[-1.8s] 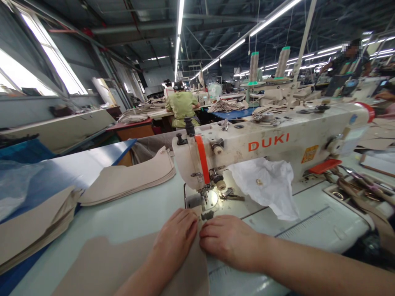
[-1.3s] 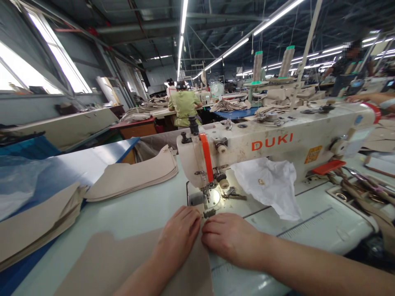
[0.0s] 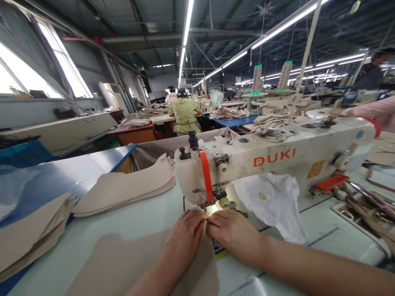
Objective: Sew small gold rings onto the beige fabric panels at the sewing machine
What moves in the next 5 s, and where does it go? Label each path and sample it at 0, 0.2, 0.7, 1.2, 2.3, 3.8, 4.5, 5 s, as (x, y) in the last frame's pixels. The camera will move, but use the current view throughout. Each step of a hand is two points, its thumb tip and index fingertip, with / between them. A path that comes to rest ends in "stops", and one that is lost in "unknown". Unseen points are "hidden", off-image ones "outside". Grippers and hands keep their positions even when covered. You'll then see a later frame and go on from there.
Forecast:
beige fabric panel: (143, 268) (145, 265) (145, 264) (148, 258) (141, 271) (140, 270) outside (93, 231)
left hand: (203, 221)/(210, 222) (202, 218)/(209, 219) (202, 217)/(208, 218) (203, 215)/(208, 217) (201, 227)/(207, 217) (201, 223)/(207, 213) (195, 245)/(200, 248) unknown
right hand: (210, 238)/(210, 234) (210, 235)/(210, 232) (210, 234)/(210, 232) (211, 232)/(209, 230) (210, 242)/(211, 240) (209, 237)/(209, 237) (199, 284)/(200, 283) (196, 287)/(194, 286)

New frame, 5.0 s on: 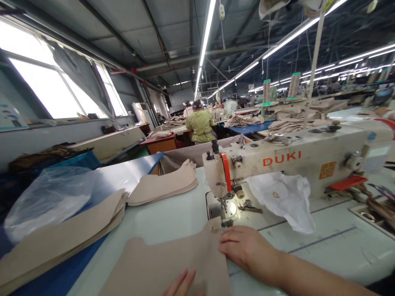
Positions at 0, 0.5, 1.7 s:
beige fabric panel: (152, 207) (146, 160) (163, 183)
beige fabric panel: (59, 234) (59, 234) (14, 258)
right hand: (221, 254)/(219, 257) (223, 247)/(216, 247) (225, 248)/(218, 254)

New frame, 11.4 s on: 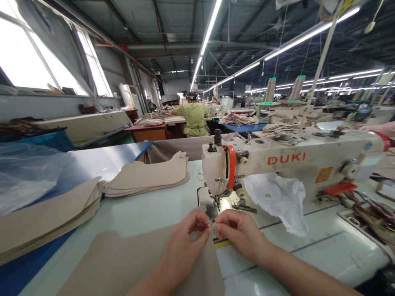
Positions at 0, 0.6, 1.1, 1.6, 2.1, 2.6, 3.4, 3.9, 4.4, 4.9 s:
beige fabric panel: (142, 265) (141, 269) (147, 271) (146, 274) (150, 273) (152, 270) (155, 259) stops
left hand: (208, 229)/(209, 227) (205, 228)/(207, 222) (206, 249)/(206, 222) (208, 225)/(213, 229) (209, 223)/(213, 229) (208, 223)/(213, 229) (208, 222)/(213, 228) (208, 223)/(213, 228) (210, 222)/(214, 228) (212, 221)/(215, 228)
right hand: (216, 228)/(218, 232) (220, 230)/(219, 235) (217, 227)/(220, 228) (212, 223)/(216, 226) (215, 223)/(217, 225) (231, 239)/(229, 244) (218, 241)/(217, 233) (218, 240)/(217, 233) (219, 252)/(217, 252) (219, 251)/(216, 249)

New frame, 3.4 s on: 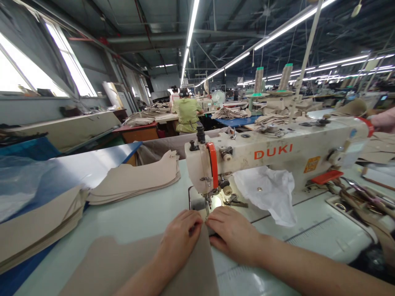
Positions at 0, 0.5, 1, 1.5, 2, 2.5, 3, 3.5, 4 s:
beige fabric panel: (141, 268) (140, 270) (140, 268) (139, 269) (137, 272) (137, 274) (145, 262) (155, 243) (155, 243)
left hand: (198, 223)/(203, 228) (198, 223)/(203, 229) (200, 222)/(204, 229) (201, 222)/(205, 228) (201, 223)/(205, 229) (199, 227)/(206, 228) (205, 222)/(213, 223) (208, 209)/(213, 211) (207, 207)/(212, 208)
right hand: (209, 241)/(208, 232) (209, 240)/(208, 232) (209, 252)/(207, 252) (209, 251)/(206, 249) (208, 242)/(205, 239) (209, 240)/(209, 240) (212, 235)/(215, 234) (215, 221)/(214, 219) (214, 219)/(213, 218)

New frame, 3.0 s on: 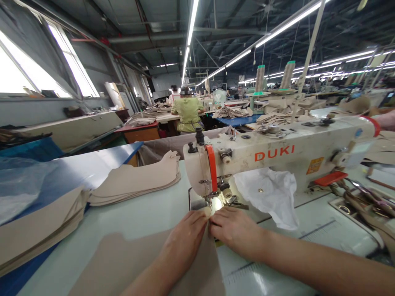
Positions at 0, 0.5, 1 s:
beige fabric panel: (145, 265) (155, 246) (155, 246)
left hand: (205, 224)/(214, 225) (208, 211)/(213, 213) (207, 209)/(212, 210)
right hand: (212, 238)/(215, 236) (215, 223)/(215, 221) (214, 222)/(214, 220)

